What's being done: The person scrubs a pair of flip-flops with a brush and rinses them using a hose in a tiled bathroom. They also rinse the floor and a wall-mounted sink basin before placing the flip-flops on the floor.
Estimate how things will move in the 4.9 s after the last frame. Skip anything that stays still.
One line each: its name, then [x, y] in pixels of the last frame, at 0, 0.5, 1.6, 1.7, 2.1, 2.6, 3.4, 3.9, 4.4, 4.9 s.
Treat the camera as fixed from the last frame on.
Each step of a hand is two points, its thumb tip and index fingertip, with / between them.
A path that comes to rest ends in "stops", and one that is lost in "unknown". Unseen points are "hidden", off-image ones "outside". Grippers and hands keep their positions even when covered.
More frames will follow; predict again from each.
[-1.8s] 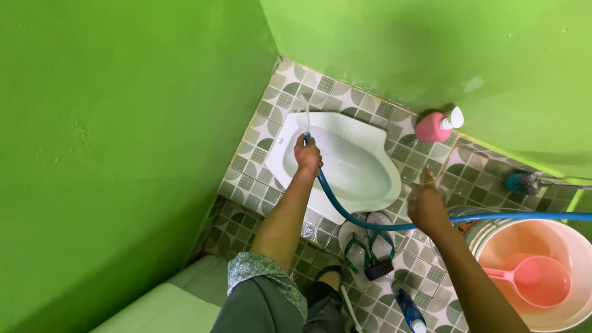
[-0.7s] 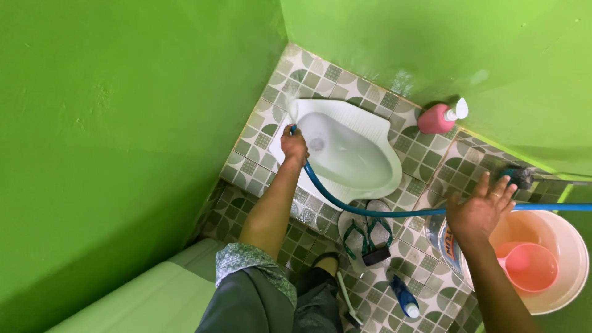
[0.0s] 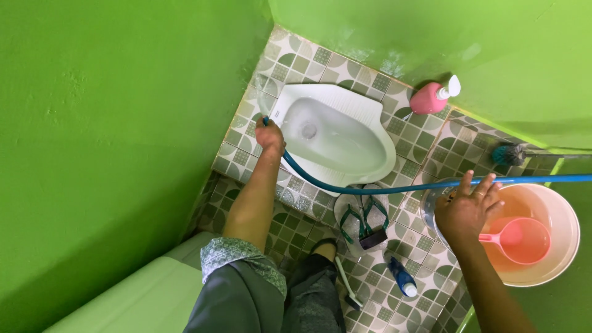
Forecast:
blue water hose: [379, 191] [376, 190] [408, 197] [409, 195] [413, 198] [398, 191] [383, 201] [387, 211] [407, 220] [430, 226]
left hand: [269, 118]/[268, 115] [270, 121]/[267, 117] [345, 121]/[345, 114] [344, 121]/[342, 113] [334, 122]/[329, 113] [311, 107]/[304, 99] [288, 140]/[283, 135] [269, 179]/[263, 178] [301, 205]/[295, 198] [330, 236]/[327, 226]
right hand: [442, 197]/[471, 172] [427, 194]/[453, 169] [434, 210]/[460, 186] [439, 217]/[464, 192] [446, 238]/[467, 214] [432, 219]/[453, 193] [418, 215]/[435, 187] [412, 231]/[428, 203] [424, 264]/[441, 236] [429, 302]/[445, 278]

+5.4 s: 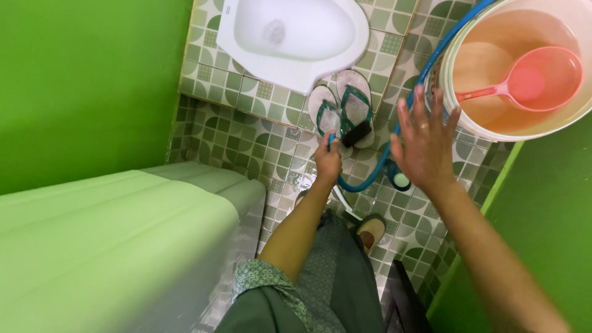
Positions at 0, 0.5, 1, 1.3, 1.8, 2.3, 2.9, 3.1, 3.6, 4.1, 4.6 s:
blue water hose: [407, 105] [401, 149] [419, 104] [421, 117] [399, 134] [392, 141] [393, 134] [391, 131] [386, 130] [383, 124] [368, 120]
dark hand scrub brush: [356, 134] [356, 134] [356, 134] [356, 134] [356, 134] [336, 132] [334, 135] [334, 134] [333, 126] [314, 127] [308, 134]
left hand: [335, 140]/[335, 132] [356, 150]/[355, 143] [337, 159]/[335, 153] [360, 163]/[359, 156] [336, 158]/[338, 151] [341, 162]/[342, 155] [337, 159]/[338, 151] [339, 161]/[340, 152] [331, 155]/[329, 146] [315, 159]/[313, 151] [260, 167]/[252, 165]
right hand: [392, 138]/[403, 102] [404, 119]/[398, 82] [402, 150]/[395, 123] [404, 159]/[399, 133] [365, 148]/[361, 131] [341, 131]/[350, 119] [336, 146]/[340, 130] [339, 144]/[343, 128] [335, 131]/[337, 118] [315, 135]/[320, 121] [311, 138]/[315, 133]

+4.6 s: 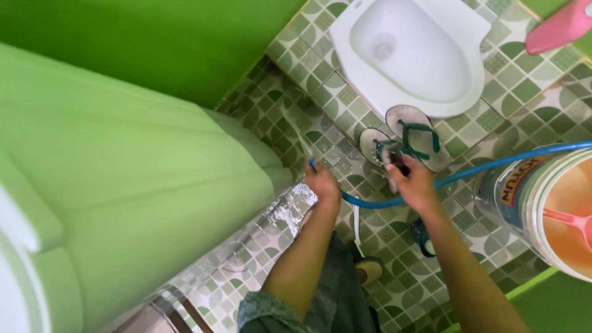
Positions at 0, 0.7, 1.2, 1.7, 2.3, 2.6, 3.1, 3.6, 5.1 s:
blue water hose: [449, 179] [471, 179] [479, 175] [477, 182] [481, 189] [480, 186] [489, 192] [500, 180] [520, 169]
dark hand scrub brush: [398, 164] [412, 171] [427, 175] [433, 184] [443, 191] [445, 194] [454, 194] [485, 202] [464, 213]
left hand: [317, 163]/[311, 157] [309, 160]/[302, 156] [327, 166]/[322, 160] [333, 171]/[328, 165] [341, 184]/[340, 180] [337, 187]/[334, 182] [362, 194]/[364, 188] [391, 178]/[390, 172] [449, 178]/[445, 166]
right hand: [389, 166]/[391, 162] [408, 172]/[415, 165] [416, 175]/[424, 166] [420, 185]/[427, 177] [426, 191]/[432, 183] [427, 192]/[432, 185] [432, 193]/[439, 190] [458, 197]/[474, 195] [435, 204]/[439, 206]

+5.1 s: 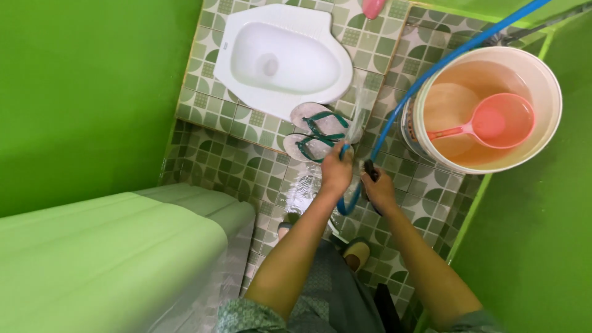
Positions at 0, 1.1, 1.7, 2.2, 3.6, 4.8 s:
blue water hose: [393, 116] [393, 135] [388, 136] [381, 134] [390, 119] [369, 179]
pair of green-strapped flip-flops: [319, 132] [319, 132] [319, 132] [319, 132] [295, 149] [291, 222]
dark hand scrub brush: [370, 172] [371, 178] [360, 214] [353, 213] [361, 177] [335, 169]
left hand: [349, 150]/[344, 141] [316, 196]/[317, 190] [323, 161]/[323, 156] [291, 163]/[293, 163] [306, 153]/[305, 155] [279, 240]/[274, 236]
right hand: [362, 172]/[370, 171] [364, 179]/[373, 173] [351, 199]/[345, 204] [345, 198]/[339, 203] [357, 163]/[355, 172] [320, 160]/[322, 172]

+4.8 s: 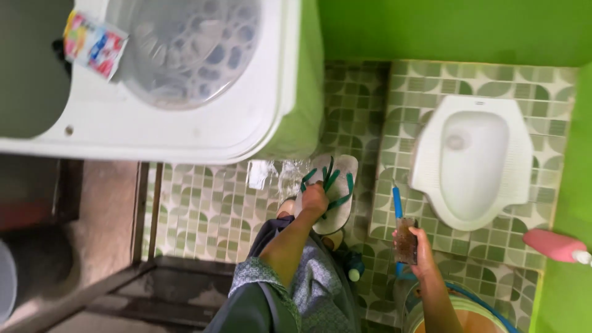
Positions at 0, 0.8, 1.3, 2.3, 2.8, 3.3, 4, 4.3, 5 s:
blue water hose: [407, 275] [394, 288] [394, 283] [468, 315] [433, 283] [482, 318] [451, 307] [437, 306] [417, 294]
pair of green-strapped flip-flops: [328, 192] [268, 215] [251, 219] [251, 219] hidden hidden hidden hidden hidden
dark hand scrub brush: [406, 241] [387, 245] [384, 239] [401, 278] [368, 224] [426, 254] [421, 263] [415, 244] [428, 244]
left hand: [321, 195]/[321, 188] [254, 223]/[255, 219] [247, 235]/[241, 220] [384, 181]/[372, 185] [383, 175]/[382, 163] [417, 271]/[428, 273] [401, 233]/[409, 229] [383, 233]/[390, 226] [385, 233]/[392, 227]
right hand: [412, 227]/[398, 227] [387, 231]/[376, 233] [383, 224]/[372, 225] [407, 264]/[386, 259] [374, 212]/[366, 215] [438, 254]/[428, 246] [422, 265]/[420, 265] [420, 253]/[409, 248] [398, 251]/[402, 248]

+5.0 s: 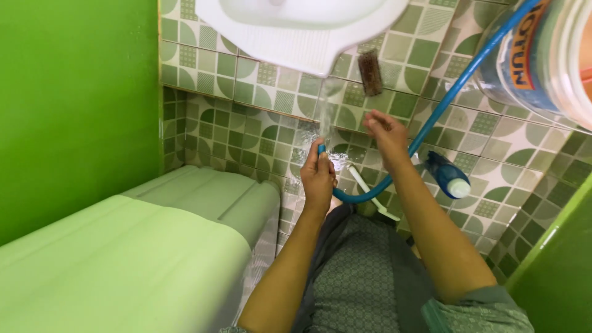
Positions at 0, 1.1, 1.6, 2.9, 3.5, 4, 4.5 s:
blue water hose: [435, 116] [431, 156] [427, 151] [424, 109] [452, 107] [418, 88] [416, 60]
white long-handled brush: [372, 194] [372, 194] [359, 167] [355, 112] stops
left hand: [326, 154]/[324, 138] [333, 167]/[331, 155] [321, 175]/[321, 164] [313, 128]/[308, 112] [352, 179]/[353, 156] [299, 129]/[293, 113] [274, 62]/[274, 67]
right hand: [372, 121]/[372, 112] [379, 194]/[383, 189] [354, 170]/[364, 163] [370, 202]/[374, 194] [319, 98]/[319, 94] [315, 114]/[317, 127] [288, 124]/[301, 140]

